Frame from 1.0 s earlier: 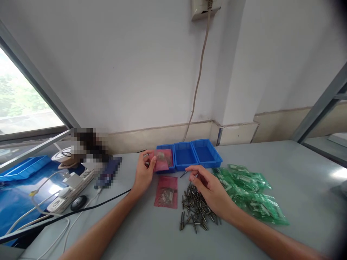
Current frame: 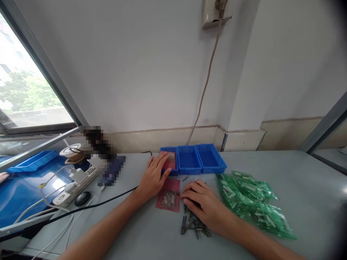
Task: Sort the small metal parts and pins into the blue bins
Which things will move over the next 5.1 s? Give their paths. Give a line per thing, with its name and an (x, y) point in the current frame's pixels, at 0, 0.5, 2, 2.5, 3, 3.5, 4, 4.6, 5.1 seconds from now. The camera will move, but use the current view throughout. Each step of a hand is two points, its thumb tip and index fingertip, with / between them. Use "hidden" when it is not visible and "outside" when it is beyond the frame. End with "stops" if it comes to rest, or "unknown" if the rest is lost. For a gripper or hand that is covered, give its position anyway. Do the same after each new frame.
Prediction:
pink bag of small metal parts: (169, 196) (169, 196) (181, 175) (191, 183) (185, 173) (179, 177) (181, 187) (193, 188) (189, 183)
left hand: (170, 170)/(170, 157) (174, 176)/(176, 163) (176, 179)/(179, 175) (184, 197)/(182, 192) (169, 179)/(182, 174) (171, 173)/(169, 184) (174, 170)/(167, 185) (182, 183)/(177, 189) (181, 187)/(178, 169)
right hand: (186, 199)/(182, 202) (184, 203)/(179, 205) (195, 176)/(188, 177) (197, 173)/(200, 174) (195, 175)/(194, 178) (196, 178)/(186, 175) (193, 186)/(189, 180) (198, 178)/(199, 185) (197, 178)/(204, 191)

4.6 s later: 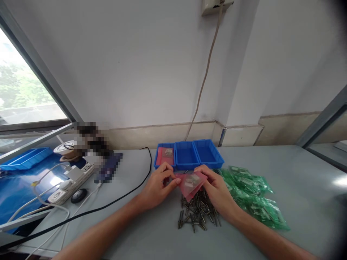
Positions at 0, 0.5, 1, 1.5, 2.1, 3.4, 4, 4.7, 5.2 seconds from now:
pink bag of small metal parts: (190, 183) (186, 179) (178, 173) (181, 175) (186, 180) (164, 155) stops
left hand: (179, 179)/(174, 185) (178, 183)/(175, 165) (172, 172)/(173, 170) (172, 176)/(178, 168) (178, 186)/(177, 184) (164, 163)/(163, 157) (165, 163)/(163, 156) (169, 169)/(170, 156) (176, 181)/(172, 183)
right hand: (195, 174)/(196, 181) (195, 173)/(201, 186) (195, 172)/(185, 179) (191, 178)/(188, 174) (193, 170)/(198, 182) (193, 172)/(186, 172) (187, 187)/(181, 183) (184, 197)/(178, 183) (187, 191)/(182, 185)

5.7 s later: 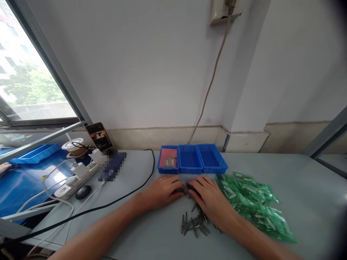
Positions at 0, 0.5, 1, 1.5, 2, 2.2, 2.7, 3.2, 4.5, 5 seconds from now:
slim metal pin: hidden hidden hidden (196, 176) (199, 172) (204, 172) (204, 168) stops
handful of metal pins: hidden hidden hidden hidden hidden hidden hidden (192, 206) (187, 190) (185, 189)
left hand: (184, 194)/(183, 192) (182, 193)/(181, 190) (183, 194)/(183, 192) (183, 193)/(181, 191) (183, 193)/(181, 191) (183, 193)/(181, 191) (184, 192)/(183, 191) (211, 237)/(195, 185) (192, 197)/(192, 186) (191, 196)/(191, 185)
right hand: (192, 189)/(187, 186) (193, 190)/(192, 194) (195, 178)/(193, 180) (198, 173)/(191, 173) (200, 170)/(196, 167) (202, 168)/(199, 165) (200, 165)/(198, 163) (203, 166)/(196, 167) (203, 169)/(202, 171) (204, 168)/(205, 171)

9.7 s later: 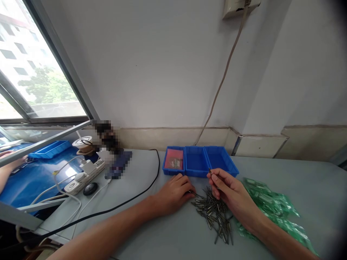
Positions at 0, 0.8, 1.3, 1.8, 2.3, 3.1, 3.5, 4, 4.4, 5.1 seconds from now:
slim metal pin: (210, 173) (207, 176) (207, 174) (208, 171) (208, 171) (197, 166) (197, 166) hidden hidden hidden
right hand: (212, 172)/(208, 176) (209, 176)/(206, 183) (208, 174)/(214, 189) (207, 173)/(212, 186) (210, 172)/(209, 179) (203, 196)/(203, 195) (204, 192)/(206, 197) (209, 180)/(203, 179) (211, 177)/(209, 179) (211, 173)/(206, 176)

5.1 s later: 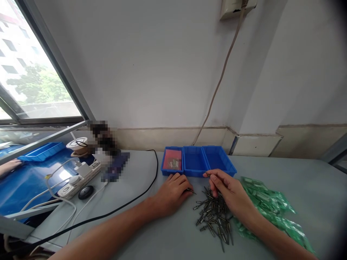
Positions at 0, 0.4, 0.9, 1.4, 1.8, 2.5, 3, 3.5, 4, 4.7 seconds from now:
slim metal pin: (208, 175) (208, 173) (204, 183) (209, 174) (204, 179) (205, 175) (207, 174) (203, 178) (204, 180) (206, 183)
right hand: (210, 173)/(205, 176) (210, 173)/(203, 171) (205, 183)/(206, 185) (212, 174)/(207, 181) (206, 180)/(207, 181) (207, 176)/(205, 183) (208, 175)/(205, 180) (204, 181)/(205, 185) (206, 182)/(206, 185) (207, 180)/(206, 184)

